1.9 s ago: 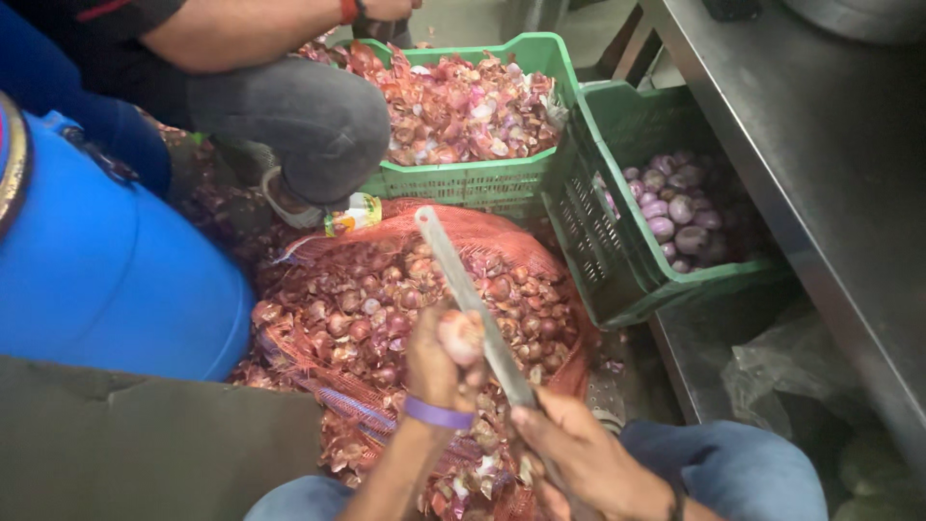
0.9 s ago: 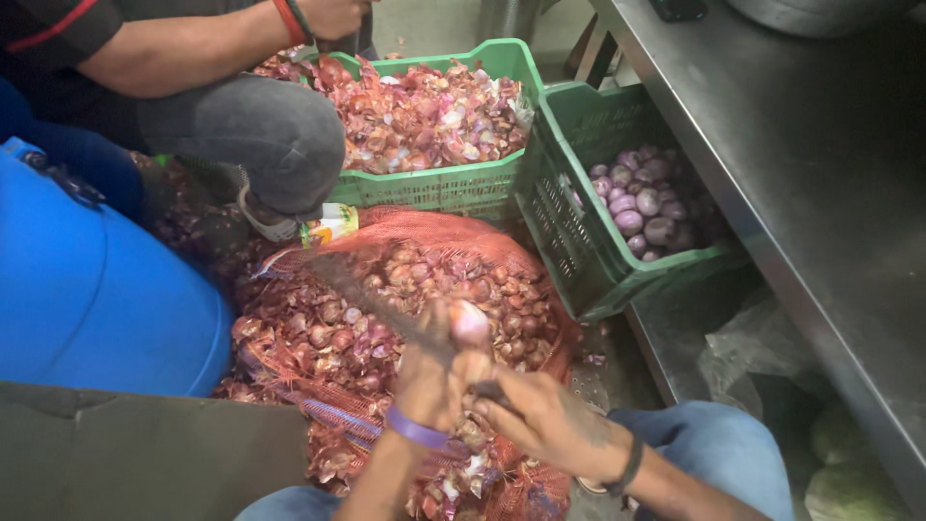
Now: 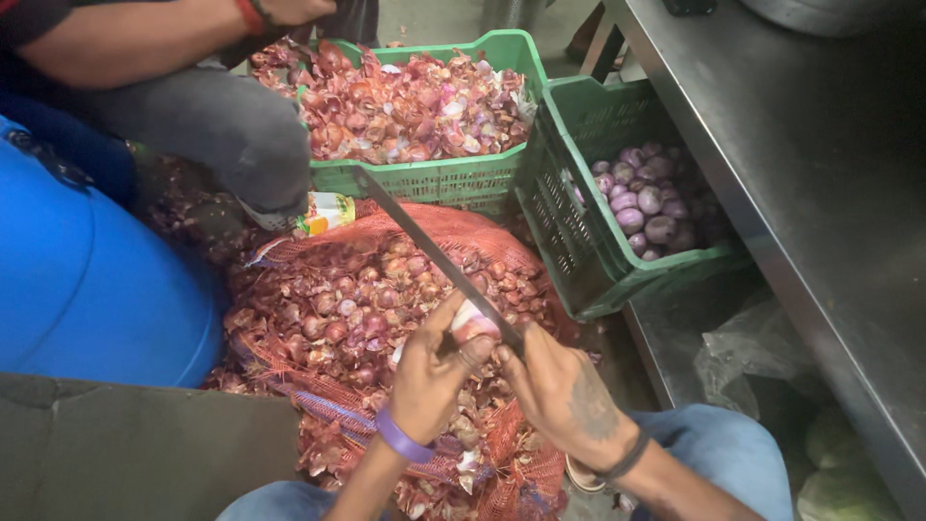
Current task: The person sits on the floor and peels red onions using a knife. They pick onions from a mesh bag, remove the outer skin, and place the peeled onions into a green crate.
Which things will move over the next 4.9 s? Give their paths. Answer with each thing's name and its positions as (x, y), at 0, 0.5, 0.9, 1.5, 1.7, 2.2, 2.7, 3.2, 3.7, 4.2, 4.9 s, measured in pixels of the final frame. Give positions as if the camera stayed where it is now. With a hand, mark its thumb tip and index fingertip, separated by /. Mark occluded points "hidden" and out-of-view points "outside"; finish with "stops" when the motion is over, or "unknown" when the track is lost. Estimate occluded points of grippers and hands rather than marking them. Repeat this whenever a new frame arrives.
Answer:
long steel knife: (470, 292) (505, 271) (492, 278) (509, 270) (523, 261) (505, 283) (500, 299) (496, 283) (496, 299) (484, 304) (493, 300)
small red onion: (475, 324) (470, 331) (479, 340) (481, 338) (479, 347) (478, 336) (474, 330) (478, 342) (480, 350) (479, 347) (473, 346)
left hand: (490, 342)/(480, 288) (459, 343)/(475, 312) (481, 356)/(489, 317) (484, 355)/(485, 308) (482, 356)/(479, 307) (489, 364)/(464, 302) (494, 363)/(479, 305) (494, 371)/(486, 318) (505, 381)/(483, 325) (502, 375)/(479, 326) (495, 367)/(477, 326)
right hand: (507, 357)/(517, 340) (515, 335)/(520, 341) (507, 347)/(509, 339) (504, 351)/(505, 339) (514, 337)/(516, 340) (509, 352)/(507, 330) (527, 355)/(526, 338) (510, 367)/(513, 345) stops

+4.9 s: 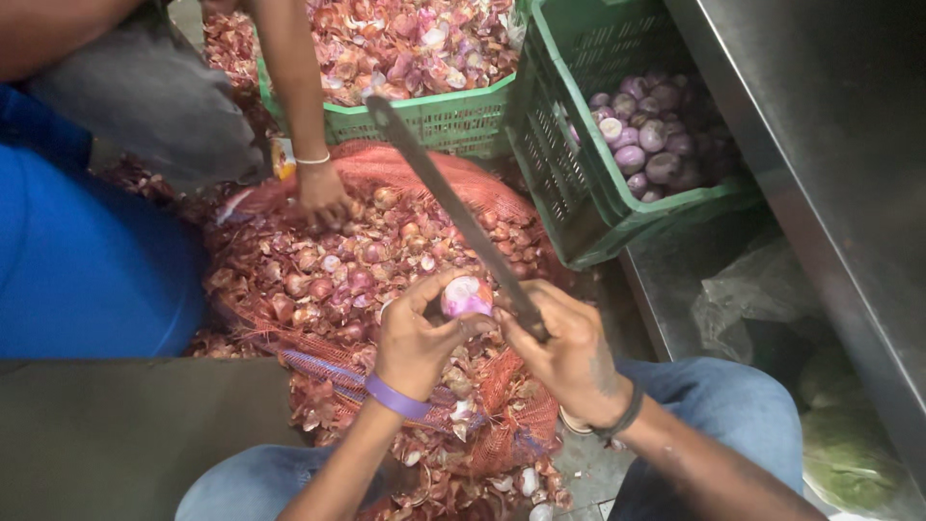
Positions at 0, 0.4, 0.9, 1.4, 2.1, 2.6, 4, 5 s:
long steel knife: (485, 250) (541, 205) (471, 259) (498, 237) (497, 251) (458, 272) (497, 247) (500, 241)
left hand: (489, 320)/(469, 278) (490, 338)/(486, 286) (476, 325)/(463, 274) (484, 325)/(464, 270) (473, 320)/(463, 267) (475, 325)/(449, 269) (474, 304)/(474, 271) (475, 307)/(480, 283)
right hand: (501, 317)/(505, 304) (530, 284)/(533, 284) (511, 315)/(525, 305) (511, 304)/(516, 292) (512, 309)/(519, 300) (501, 317)/(511, 317) (489, 330)/(497, 291) (497, 327)/(501, 290)

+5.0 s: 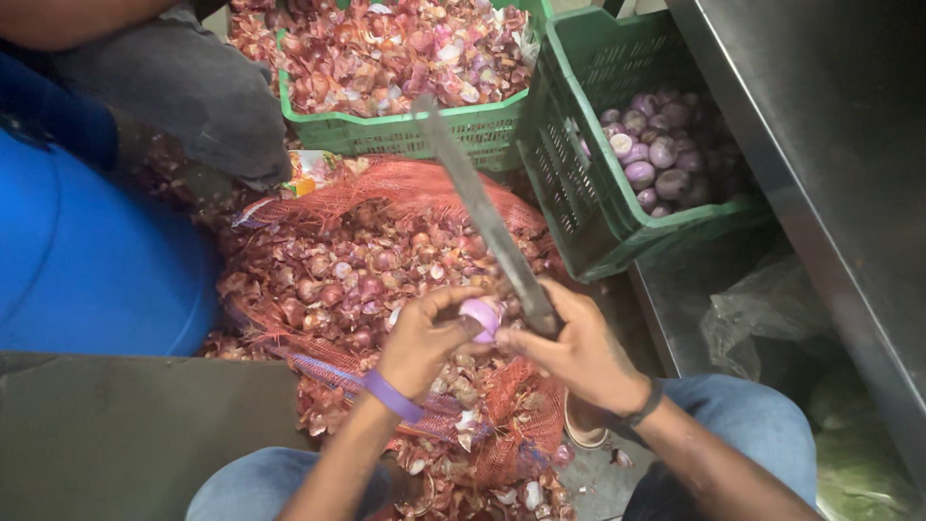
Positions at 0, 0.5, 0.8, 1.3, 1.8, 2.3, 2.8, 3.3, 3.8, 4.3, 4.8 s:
long steel knife: (506, 252) (525, 265) (499, 259) (541, 231) (546, 229) (505, 265) (499, 266) (528, 242) (467, 288) (490, 258) (502, 277)
small red onion: (479, 318) (477, 317) (467, 305) (482, 317) (478, 315) (470, 313) (468, 314) (471, 317) (461, 303) (472, 319) (454, 311)
left hand: (480, 316)/(487, 293) (471, 339)/(477, 283) (478, 332)/(467, 277) (483, 352)/(489, 293) (486, 349)/(484, 286) (467, 331)/(475, 286) (457, 318)/(473, 288) (443, 314)/(477, 287) (450, 300)/(468, 297) (465, 316)/(479, 304) (455, 312)/(462, 303)
right hand: (501, 337)/(507, 301) (520, 312)/(532, 306) (504, 326)/(514, 314) (532, 294)/(535, 285) (525, 295)/(528, 298) (519, 302)/(532, 307) (515, 304)/(523, 300) (524, 295)/(535, 289) (508, 329)/(523, 326) (498, 321)/(513, 319) (516, 323)/(532, 304)

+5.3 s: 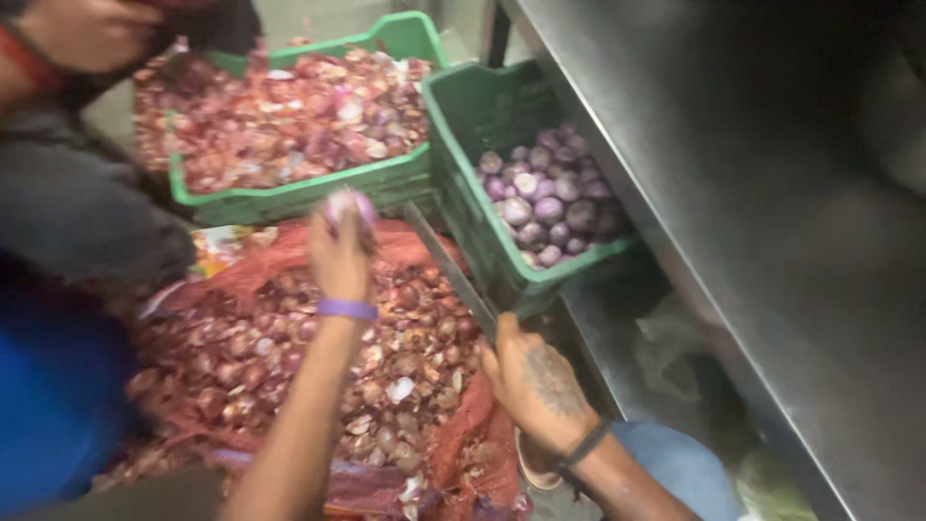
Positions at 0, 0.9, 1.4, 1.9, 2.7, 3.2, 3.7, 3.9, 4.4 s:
long steel knife: (472, 301) (482, 345) (475, 359) (411, 337) (426, 299) (450, 267) (419, 313) (423, 304) (424, 314)
larger orange-skinned red onion: hidden hidden hidden (377, 368) (381, 360) (370, 359) (408, 343) stops
left hand: (352, 205)/(352, 198) (300, 454)/(277, 437) (325, 463)/(301, 438) (359, 340)/(373, 345) (387, 368)/(398, 329) (340, 324)/(367, 320) (384, 317)/(391, 329) (392, 317)/(405, 327) (377, 312)/(396, 326)
right hand: (482, 351)/(507, 342) (500, 395)/(513, 365) (499, 426)/(513, 384) (420, 407)/(436, 342) (425, 373)/(424, 351) (442, 312)/(444, 311) (403, 367)/(398, 324) (413, 349)/(411, 336) (401, 358)/(411, 322)

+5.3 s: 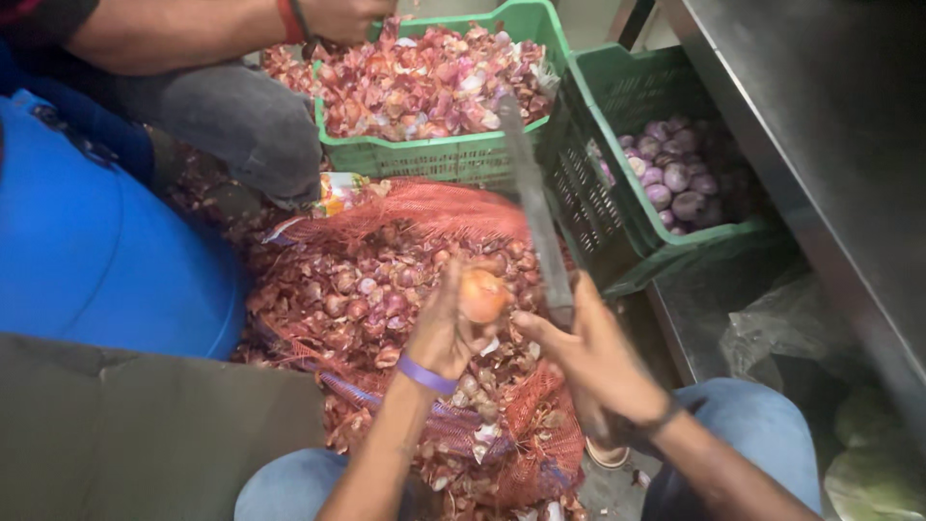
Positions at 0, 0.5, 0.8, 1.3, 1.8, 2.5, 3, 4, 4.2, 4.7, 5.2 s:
long steel knife: (553, 272) (519, 332) (510, 350) (504, 342) (521, 279) (515, 338) (506, 353) (521, 316) (526, 320) (514, 319) (522, 283)
larger orange-skinned red onion: (482, 297) (459, 315) (442, 311) (491, 320) (481, 306) (458, 326) (461, 318) (471, 305) (486, 317) (515, 342) (507, 340)
left hand: (448, 265)/(494, 273) (437, 274)/(484, 273) (423, 272)/(463, 283) (465, 282)/(506, 292) (501, 339)/(476, 286) (431, 292)/(476, 311) (423, 284)/(469, 296) (448, 313)/(455, 282) (471, 330)/(477, 287) (530, 379)/(514, 314) (495, 347)/(511, 315)
right hand: (522, 323)/(543, 299) (520, 364)/(513, 359) (515, 393)/(494, 386) (509, 380)/(517, 403) (519, 344)/(527, 307) (511, 372)/(507, 372) (501, 390)/(520, 410) (532, 377)/(539, 363) (532, 382)/(536, 369) (550, 378)/(552, 357) (555, 344)/(569, 355)

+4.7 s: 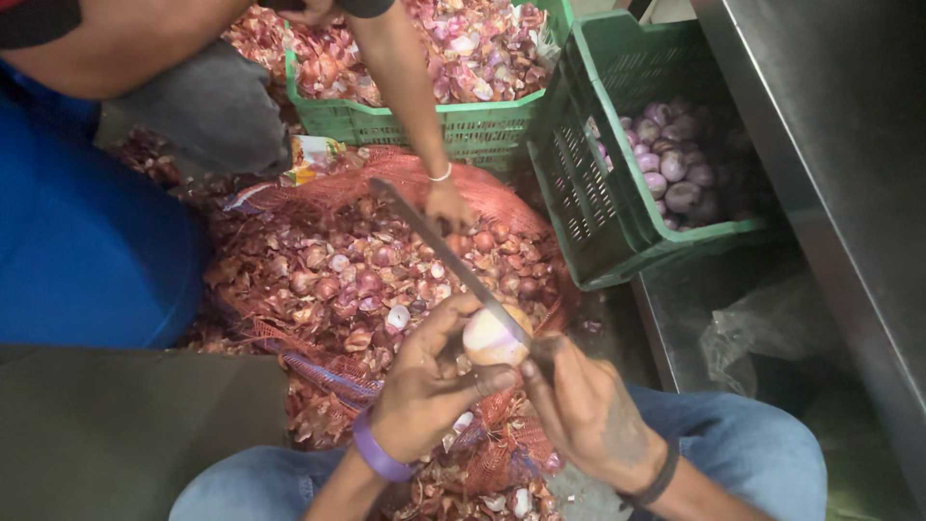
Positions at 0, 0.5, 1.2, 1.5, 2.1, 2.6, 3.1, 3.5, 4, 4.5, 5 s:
long steel knife: (496, 310) (506, 272) (511, 292) (517, 279) (515, 276) (478, 304) (476, 302) (500, 279) (523, 263) (521, 263) (527, 277)
larger orange-skinned red onion: (496, 336) (487, 332) (477, 321) (476, 323) (487, 328) (475, 323) (464, 316) (463, 312) (483, 332) (480, 326) (474, 325)
left hand: (510, 376)/(496, 305) (474, 341)/(493, 305) (475, 345)/(480, 292) (475, 349)/(481, 294) (471, 319)/(484, 293) (480, 351)/(476, 304) (476, 346)/(469, 291) (478, 348)/(467, 285) (492, 369)/(489, 303) (485, 363)/(484, 292) (474, 350)/(469, 290)
right hand: (530, 374)/(534, 352) (537, 339)/(551, 350) (531, 356)/(539, 336) (530, 341)/(538, 321) (497, 369)/(515, 327) (527, 357)/(537, 350) (527, 351)/(545, 352) (521, 327)/(536, 321) (522, 324)/(528, 324) (509, 337)/(511, 311) (523, 327)/(536, 306)

